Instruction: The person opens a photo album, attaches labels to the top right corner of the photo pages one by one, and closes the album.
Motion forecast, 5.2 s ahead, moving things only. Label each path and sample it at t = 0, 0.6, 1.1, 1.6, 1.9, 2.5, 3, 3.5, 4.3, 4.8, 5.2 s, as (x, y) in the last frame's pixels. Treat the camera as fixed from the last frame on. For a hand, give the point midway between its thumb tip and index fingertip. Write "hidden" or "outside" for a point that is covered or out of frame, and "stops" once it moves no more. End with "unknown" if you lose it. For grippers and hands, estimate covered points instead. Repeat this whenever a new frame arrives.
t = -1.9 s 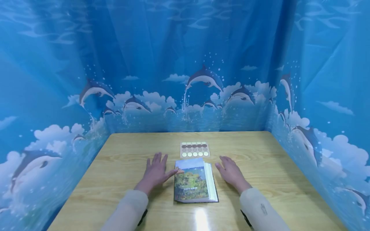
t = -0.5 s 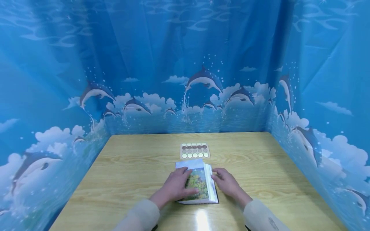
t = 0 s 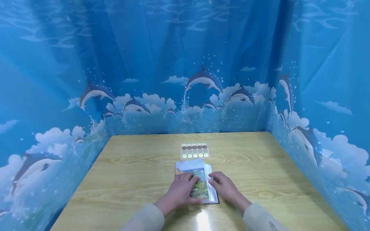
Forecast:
photo album: (198, 183) (196, 181) (195, 181) (193, 180) (193, 180) (190, 180) (186, 179) (181, 178) (177, 178) stops
left hand: (200, 189) (198, 186) (196, 185) (191, 182) (186, 180) (173, 175) (161, 175) (150, 177) (140, 187) (145, 189) (161, 184)

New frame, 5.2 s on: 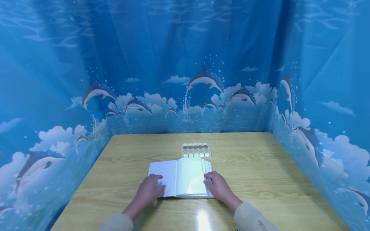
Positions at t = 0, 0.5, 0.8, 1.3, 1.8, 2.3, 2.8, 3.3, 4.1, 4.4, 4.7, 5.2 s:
left hand: (163, 183) (179, 182) (187, 183) (195, 187) (198, 189) (197, 186) (196, 186) (196, 192) (195, 190) (196, 190) (196, 189) (194, 185)

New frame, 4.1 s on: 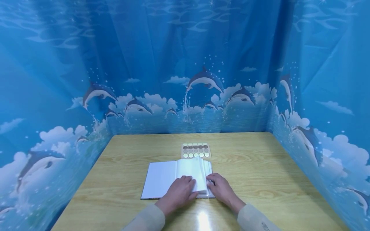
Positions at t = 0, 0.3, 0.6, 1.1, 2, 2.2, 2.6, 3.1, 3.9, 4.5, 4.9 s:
photo album: (176, 176) (176, 175) (176, 175) (176, 175) (180, 171) (184, 175) (181, 178) (180, 179) (179, 179) (183, 180) (188, 181)
left hand: (195, 190) (196, 190) (196, 189) (194, 185) (187, 178) (184, 175) (174, 174) (159, 177) (148, 184) (156, 187) (162, 189)

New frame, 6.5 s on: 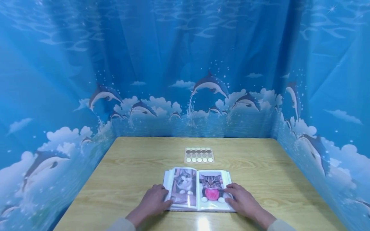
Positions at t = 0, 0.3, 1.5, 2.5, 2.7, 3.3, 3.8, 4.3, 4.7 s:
sheet of round labels: (199, 155) (199, 155) (199, 155) (199, 155) (199, 155) (198, 155) (197, 153) (198, 151) (200, 147)
left hand: (170, 199) (167, 194) (173, 157) (182, 157) (183, 158) (184, 162) (182, 155) (182, 152) (184, 152)
right hand: (224, 195) (224, 193) (218, 157) (216, 158) (215, 159) (213, 159) (213, 154) (214, 153) (216, 153)

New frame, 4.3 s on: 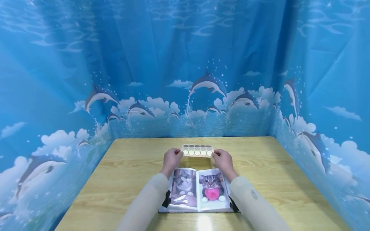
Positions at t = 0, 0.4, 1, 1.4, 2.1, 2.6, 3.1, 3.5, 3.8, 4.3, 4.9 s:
sheet of round labels: (198, 151) (199, 147) (202, 151) (203, 158) (196, 161) (196, 163) (197, 166) (197, 169) (197, 165) (197, 166) (197, 168)
left hand: (181, 152) (183, 152) (187, 157) (189, 160) (192, 164) (195, 165) (196, 167) (196, 168) stops
right hand: (213, 153) (215, 153) (219, 158) (222, 158) (198, 162) (196, 165) (196, 166) stops

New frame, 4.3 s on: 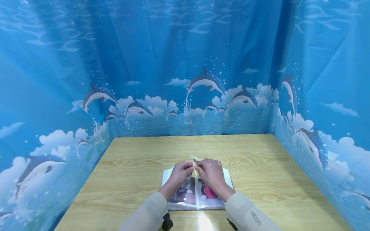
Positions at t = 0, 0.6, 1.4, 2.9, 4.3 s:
sheet of round labels: (195, 164) (195, 166) (197, 160) (197, 163) (184, 153)
small round label: hidden hidden hidden (197, 166) (206, 167)
left hand: (194, 167) (194, 168) (192, 166) (191, 167) (173, 152)
right hand: (195, 167) (196, 166) (194, 167) (199, 165) (205, 167)

